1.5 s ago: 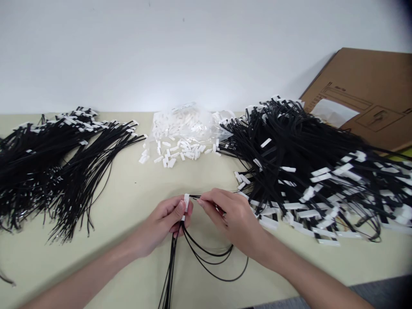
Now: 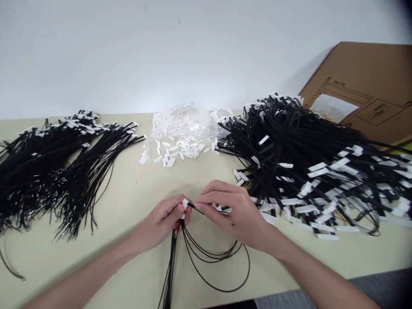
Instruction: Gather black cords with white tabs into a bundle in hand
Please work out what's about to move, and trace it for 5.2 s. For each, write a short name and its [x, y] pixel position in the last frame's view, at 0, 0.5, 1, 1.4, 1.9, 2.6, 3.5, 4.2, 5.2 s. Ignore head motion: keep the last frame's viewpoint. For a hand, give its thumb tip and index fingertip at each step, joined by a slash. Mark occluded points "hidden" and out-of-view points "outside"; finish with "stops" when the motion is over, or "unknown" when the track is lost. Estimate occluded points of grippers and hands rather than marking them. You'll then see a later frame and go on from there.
bundle of black cords with white tabs: [183, 225] [183, 223] [180, 216] [173, 211] [170, 211] [174, 211] [176, 217] [179, 222] [182, 219]
left hand: [188, 204]/[189, 220] [186, 202]/[186, 221] [183, 191]/[185, 206] [172, 185]/[175, 194] [171, 185]/[175, 193] [177, 187]/[180, 198] [179, 190]/[180, 204] [185, 196]/[183, 210] [183, 188]/[183, 195]
right hand: [200, 207]/[195, 213] [202, 204]/[199, 213] [204, 196]/[197, 195] [186, 222]/[181, 222] [185, 226]/[174, 225] [221, 177]/[212, 177] [200, 195]/[197, 196] [195, 198]/[191, 203] [284, 141]/[275, 140]

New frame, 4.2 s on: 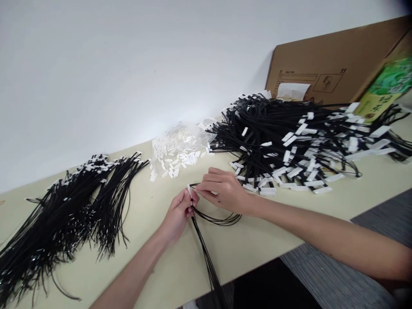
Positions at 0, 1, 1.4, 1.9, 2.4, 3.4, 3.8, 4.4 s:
left hand: [193, 190]/[195, 202] [190, 184]/[192, 191] [191, 185]/[193, 192] [190, 185]/[193, 192] [190, 185]/[193, 193] [191, 186]/[194, 193] [192, 186]/[195, 193] [200, 192]/[201, 202]
right hand: [200, 187]/[199, 193] [246, 126]/[241, 127] [211, 177]/[209, 181] [208, 183]/[209, 186] [208, 184]/[210, 189] [209, 183]/[213, 188] [210, 184]/[213, 188] [205, 189]/[207, 192]

